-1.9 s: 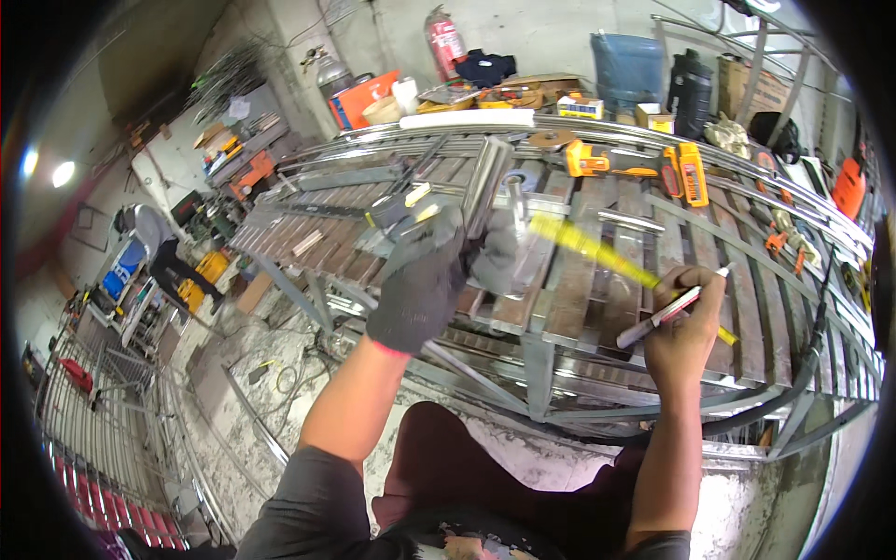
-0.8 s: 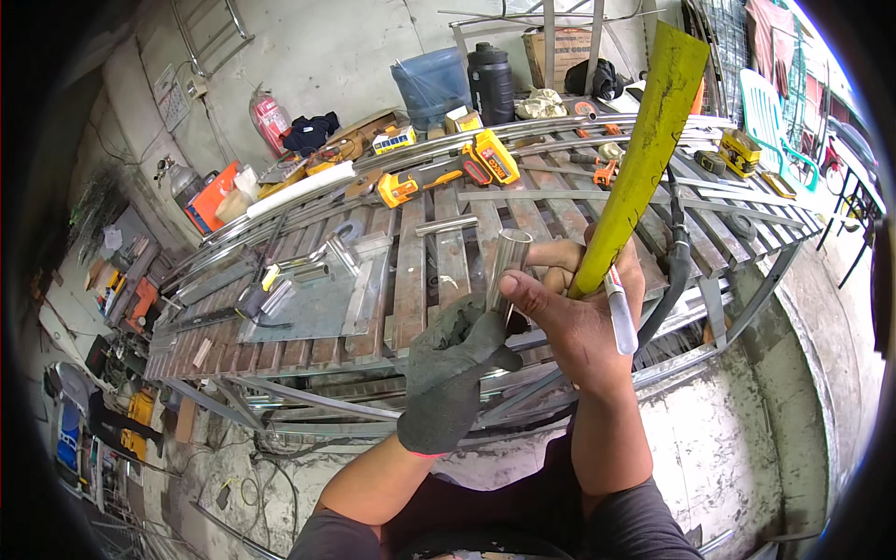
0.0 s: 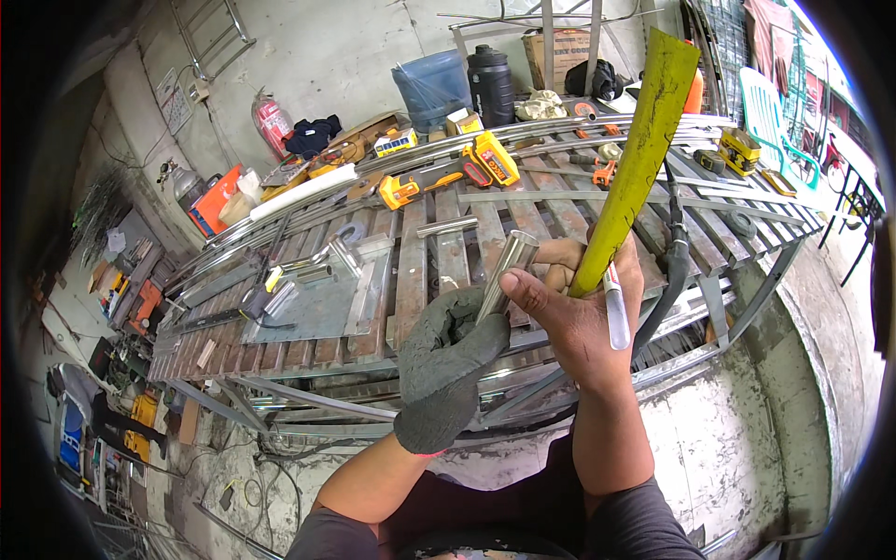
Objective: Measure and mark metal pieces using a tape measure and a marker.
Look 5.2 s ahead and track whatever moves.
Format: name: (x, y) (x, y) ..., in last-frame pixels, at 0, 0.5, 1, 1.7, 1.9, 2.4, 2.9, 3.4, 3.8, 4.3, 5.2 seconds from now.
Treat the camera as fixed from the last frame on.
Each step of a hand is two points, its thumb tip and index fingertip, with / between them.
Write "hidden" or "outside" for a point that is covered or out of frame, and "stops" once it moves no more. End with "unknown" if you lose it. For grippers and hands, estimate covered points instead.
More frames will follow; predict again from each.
yellow measuring tape strip: (627, 196) (615, 210) (573, 251) (558, 257) (557, 257) (488, 217) (521, 229) (524, 260) (522, 290) (520, 297) (530, 284)
long nib marker with red label: (615, 302) (626, 284) (603, 269) (595, 270) (594, 270) (529, 287) (575, 270) (563, 278) (560, 290) (558, 293) (458, 318)
short steel tube: (505, 277) (490, 274) (496, 243) (485, 241) (480, 243) (455, 296) (417, 305) (415, 308) (415, 307) (416, 309) (404, 314)
left hand: (491, 318)/(490, 297) (480, 303)/(455, 259) (486, 237)/(503, 243) (500, 267)/(512, 246) (503, 266)/(511, 250) (452, 305)/(455, 286) (416, 310)/(415, 287) (420, 313)/(415, 291) (419, 317)/(414, 288) (419, 322)/(421, 296) (409, 318)/(407, 307)
right hand: (498, 275)/(564, 248) (504, 266)/(548, 252) (517, 243)/(538, 269) (511, 256)/(522, 271) (507, 257)/(526, 277) (475, 290)/(526, 272) (541, 245)/(578, 240) (535, 258)/(573, 254) (524, 287)/(561, 264) (523, 296)/(557, 265) (439, 303)/(461, 274)

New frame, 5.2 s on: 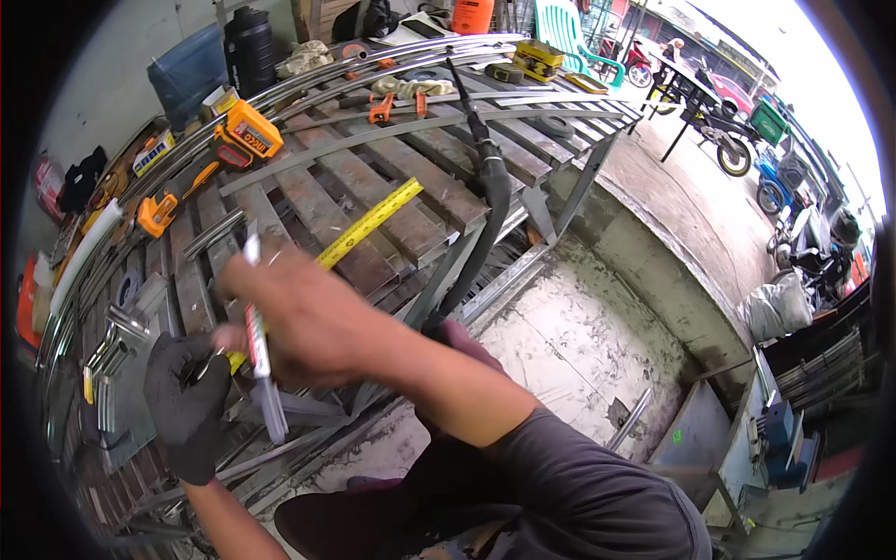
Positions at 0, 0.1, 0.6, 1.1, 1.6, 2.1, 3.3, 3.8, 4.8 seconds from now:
yellow measuring tape strip: (333, 252) (333, 252) (333, 252) (333, 252) (333, 252) (333, 252) (333, 252) (333, 252) (318, 286)
long nib marker with red label: (260, 350) (261, 389) (258, 352) (266, 326) (270, 259) (268, 262) (281, 265) (282, 265) (315, 343)
short steel tube: (210, 364) (210, 359) (204, 375) (215, 364) (219, 358) (220, 358) (221, 358) (222, 358) (224, 348)
right hand: (231, 343)/(240, 293) (207, 388)/(214, 331) (197, 347)/(224, 341) (209, 339)/(214, 324) (221, 323)/(239, 332) (217, 327)/(241, 336) (227, 316)/(238, 320) (225, 316)/(236, 316) (270, 326)/(258, 308)

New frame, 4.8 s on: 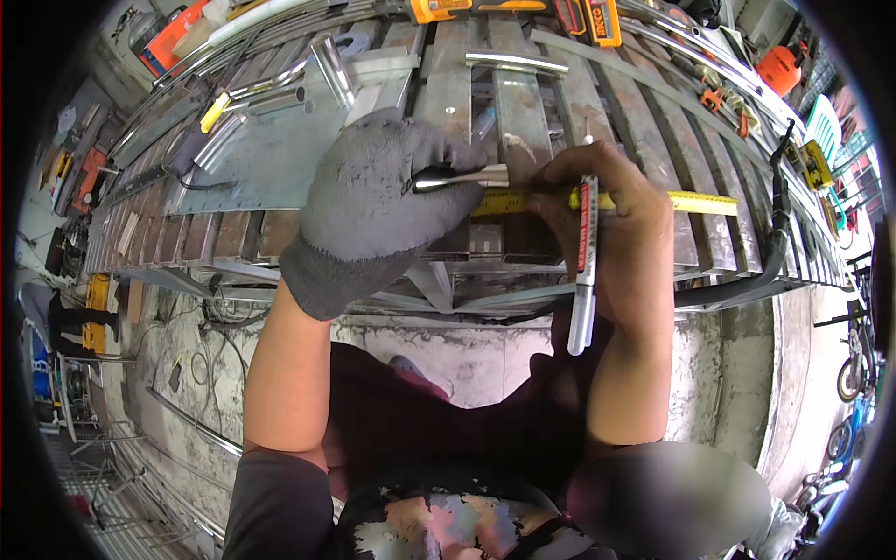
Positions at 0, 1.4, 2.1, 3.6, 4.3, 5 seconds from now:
yellow measuring tape strip: (602, 202) (567, 191) (567, 182) (534, 186) stops
long nib marker with red label: (585, 259) (588, 239) (632, 222) (559, 218) stops
short steel tube: (462, 178) (468, 166) (457, 164) (466, 162) stops
left hand: (463, 198)/(460, 170) (470, 175)/(491, 145) (462, 178)/(497, 163) (449, 178)/(471, 167) (464, 172)/(475, 146) (462, 169)/(475, 144)
right hand: (540, 199)/(553, 174) (564, 172)/(574, 148) (572, 176)/(598, 148) (537, 169)/(566, 155) (535, 162)/(565, 150) (543, 162)/(569, 141)

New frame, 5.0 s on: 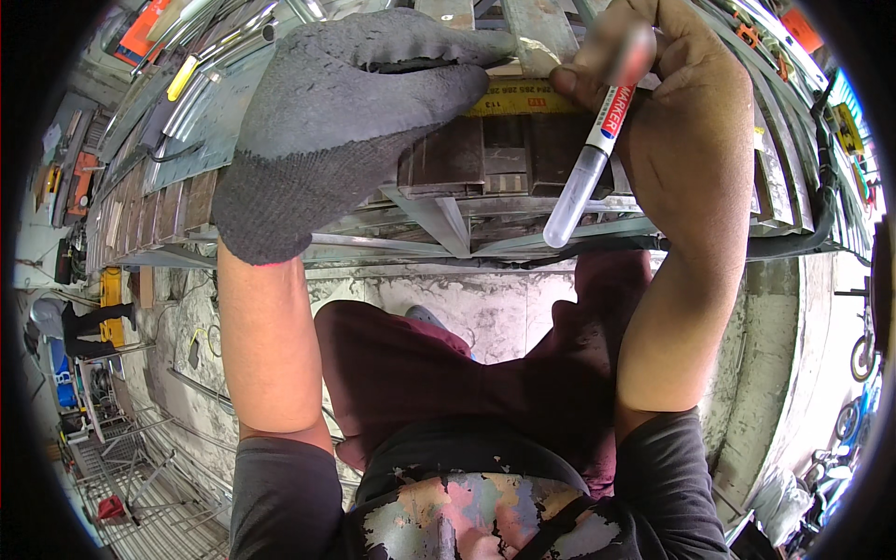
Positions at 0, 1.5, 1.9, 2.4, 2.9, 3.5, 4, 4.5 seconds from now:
yellow measuring tape strip: (560, 97) (601, 101) stops
long nib marker with red label: (602, 136) (711, 55) (705, 57) (698, 54) (697, 52) (698, 52) (788, 100) (783, 128)
left hand: (467, 81)/(482, 54) (470, 84)/(484, 60) (458, 96)/(484, 71) (484, 83)/(503, 51) (480, 83)/(499, 51) (475, 86)/(503, 58) (463, 97)/(489, 90) (479, 87)/(493, 53)
right hand: (573, 73)/(605, 46) (563, 62)/(590, 59) (550, 67)/(573, 65) (548, 64)/(571, 64) (548, 62)/(569, 66) (548, 60)/(573, 65) outside (733, 22)/outside

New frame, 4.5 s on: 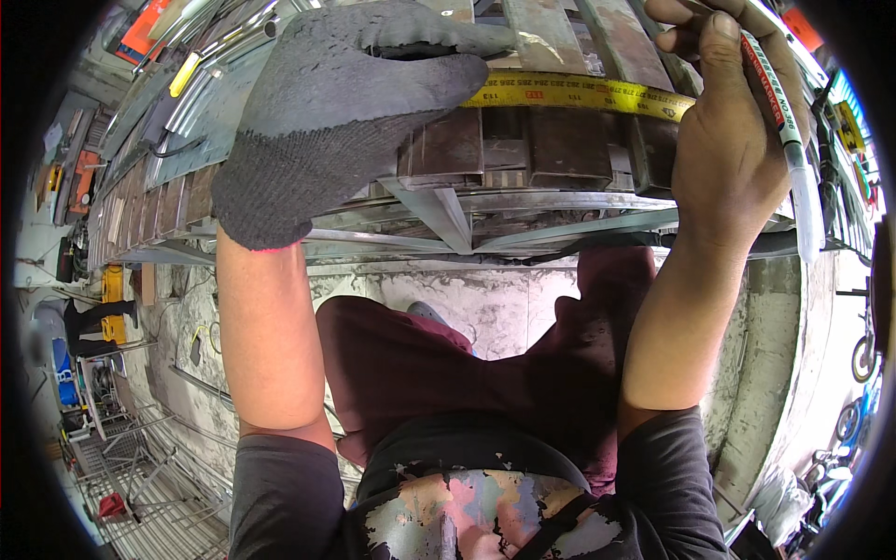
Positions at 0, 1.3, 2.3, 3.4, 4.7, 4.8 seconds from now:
yellow measuring tape strip: (602, 94) (630, 56) (592, 83) (593, 90) (586, 92) (586, 93)
long nib marker with red label: (781, 119) (668, 137) (671, 146) (644, 143) stops
short steel tube: (462, 56) (248, 68) hidden (195, 111) stops
short steel tube: (249, 43) (249, 43) (269, 60) outside hidden hidden
left hand: (478, 79)/(492, 47) (273, 79)/(265, 72) (270, 91)/(264, 77) outside unknown
right hand: (729, 14)/outside (652, 58)/(667, 59) (609, 68)/(643, 71) (613, 97)/(615, 70) (616, 97)/(614, 73) (608, 96)/(613, 74)

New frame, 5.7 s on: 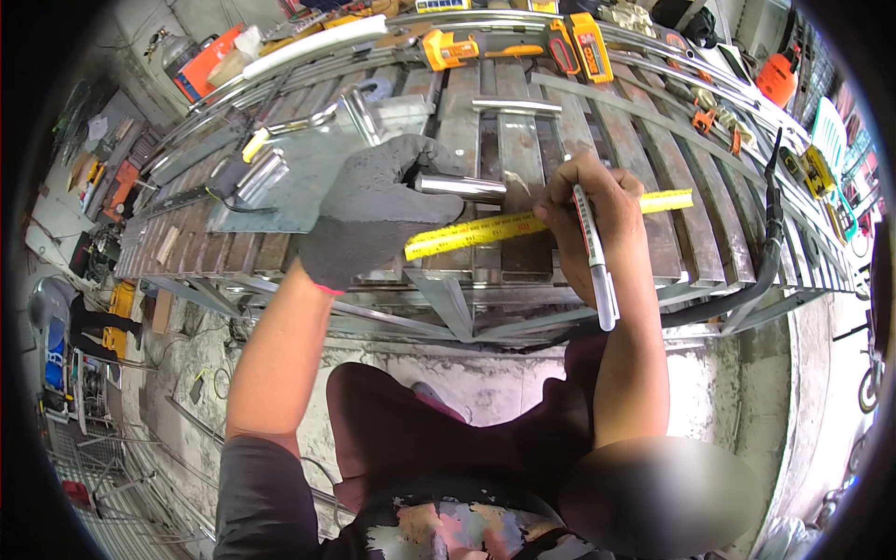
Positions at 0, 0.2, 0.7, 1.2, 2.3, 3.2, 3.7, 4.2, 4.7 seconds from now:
long nib marker with red label: (594, 252) (595, 253) (596, 257) (609, 259) (614, 249) (610, 245) (626, 204) (615, 178) (609, 182)
short steel tube: (461, 188) (463, 196) (472, 203) (463, 209) (479, 197) (471, 197) (480, 194) stops
left hand: (455, 202)/(455, 185) (450, 200)/(449, 182) (482, 235)/(482, 184) (474, 214)/(482, 175) (460, 209)/(475, 182) (465, 217)/(476, 198) (461, 207)/(472, 186) (475, 209)/(476, 185) (468, 214)/(470, 189)
right hand: (544, 210)/(560, 199) (544, 198)/(556, 197) (543, 205)/(560, 191) (549, 208)/(563, 193) (540, 195)/(560, 188) (544, 182)/(562, 176) (547, 173)/(538, 151) (527, 183)/(543, 177) (523, 194)/(534, 199)

